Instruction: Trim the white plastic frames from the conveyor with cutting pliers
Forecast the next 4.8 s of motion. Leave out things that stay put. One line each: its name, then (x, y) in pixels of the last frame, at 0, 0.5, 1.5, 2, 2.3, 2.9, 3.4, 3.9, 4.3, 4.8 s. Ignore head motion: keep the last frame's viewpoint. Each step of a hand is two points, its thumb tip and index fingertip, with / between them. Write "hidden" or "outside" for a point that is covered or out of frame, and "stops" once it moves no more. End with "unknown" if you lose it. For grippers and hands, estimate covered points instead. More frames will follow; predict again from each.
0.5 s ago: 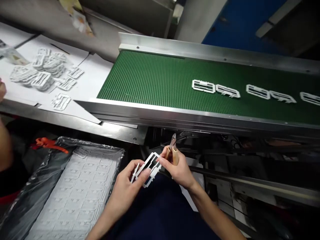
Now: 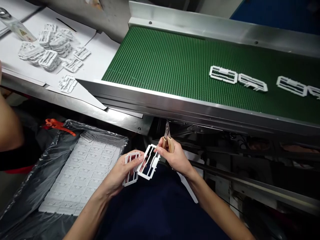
cutting pliers with tan handles: (167, 139) (170, 142) (162, 149) (158, 161) (163, 166) (145, 156) (143, 160) (150, 160) (148, 166) (149, 168)
stack of white plastic frames: (130, 168) (134, 164) (129, 152) (127, 167) (121, 176) (114, 181) (116, 172) (118, 171) (122, 171) (125, 171)
white plastic frame: (149, 162) (150, 158) (147, 169) (146, 179) (144, 180) (138, 175) (136, 178) (136, 183) (137, 185) (139, 186)
left hand: (145, 157)/(146, 162) (148, 155)/(147, 155) (143, 150)/(143, 149) (142, 163)/(140, 162) (136, 168)/(134, 168) (129, 166)/(130, 165) (128, 167)/(129, 173) (132, 168)/(134, 172) (132, 170)/(134, 176) (135, 171)/(134, 179)
right hand: (158, 149)/(160, 147) (159, 149)/(161, 147) (153, 157)/(153, 156) (149, 170)/(153, 169) (153, 177)/(156, 173) (140, 166)/(144, 164) (138, 169)/(141, 168) (159, 166)/(151, 160) (164, 165)/(159, 161) (163, 167)/(160, 162)

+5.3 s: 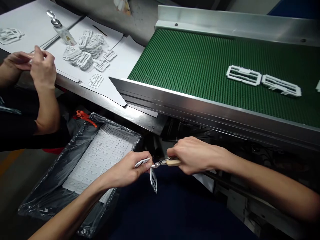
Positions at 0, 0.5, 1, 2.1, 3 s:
cutting pliers with tan handles: (165, 162) (165, 149) (165, 139) (159, 141) (168, 133)
stack of white plastic frames: (142, 162) (138, 159) (146, 162) (134, 159) (135, 154)
white plastic frame: (154, 180) (156, 164) (152, 150) (137, 157) (137, 152)
left hand: (153, 163)/(149, 171) (150, 157)/(150, 144) (150, 145)/(153, 143) (132, 141)/(146, 141) (131, 137)/(144, 134)
right hand: (182, 163)/(182, 164) (155, 158)/(160, 156) (156, 144)/(160, 145) (168, 145)/(162, 137) (163, 140)/(167, 146)

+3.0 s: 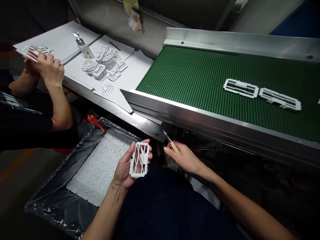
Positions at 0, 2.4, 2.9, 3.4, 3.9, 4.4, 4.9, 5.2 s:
cutting pliers with tan handles: (170, 142) (188, 154) (217, 163) (265, 179) (186, 151) (182, 154) (161, 161) (154, 168)
stack of white plastic frames: (138, 161) hidden hidden (164, 108) (133, 162) (132, 160) (139, 169) (139, 175)
white plastic frame: (241, 88) (241, 88) (222, 107) (194, 136) (157, 162) (158, 157) (155, 179) (152, 184)
right hand: (165, 149)/(169, 155) (183, 157)/(185, 150) unknown

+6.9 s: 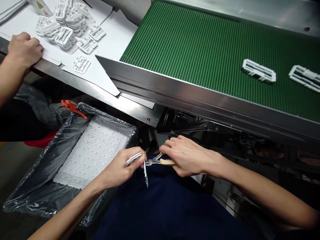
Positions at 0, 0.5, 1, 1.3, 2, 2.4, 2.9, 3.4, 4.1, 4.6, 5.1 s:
cutting pliers with tan handles: (158, 160) (159, 158) (156, 148) (169, 138) (167, 142) (167, 145) (173, 133) (169, 140) (163, 135) (168, 145) (156, 130)
stack of white plastic frames: (134, 158) (135, 157) (133, 150) (142, 151) (143, 155) (142, 157) (143, 152) (140, 147) (138, 145) (138, 145) (136, 144)
white plastic frame: (146, 174) (146, 174) (146, 162) (156, 149) (146, 154) (145, 156) (146, 151) (144, 145) (152, 140) (158, 138) (146, 139)
left hand: (146, 157)/(145, 165) (147, 156)/(145, 164) (146, 145)/(145, 140) (147, 135)/(154, 136) (144, 136)/(154, 139) (145, 140)/(154, 143) (143, 134)/(154, 136) (138, 131)/(149, 130) (146, 129)/(147, 128) (141, 126)/(147, 127) (131, 124)/(141, 127)
right hand: (174, 162)/(170, 158) (176, 157)/(173, 158) (147, 159)/(151, 155) (157, 145)/(162, 144) (173, 146)/(171, 141) (176, 148)/(176, 147) (167, 139)/(171, 143) (161, 147)/(164, 148) (154, 145)/(155, 142) (167, 134)/(157, 140) (150, 140)/(148, 138)

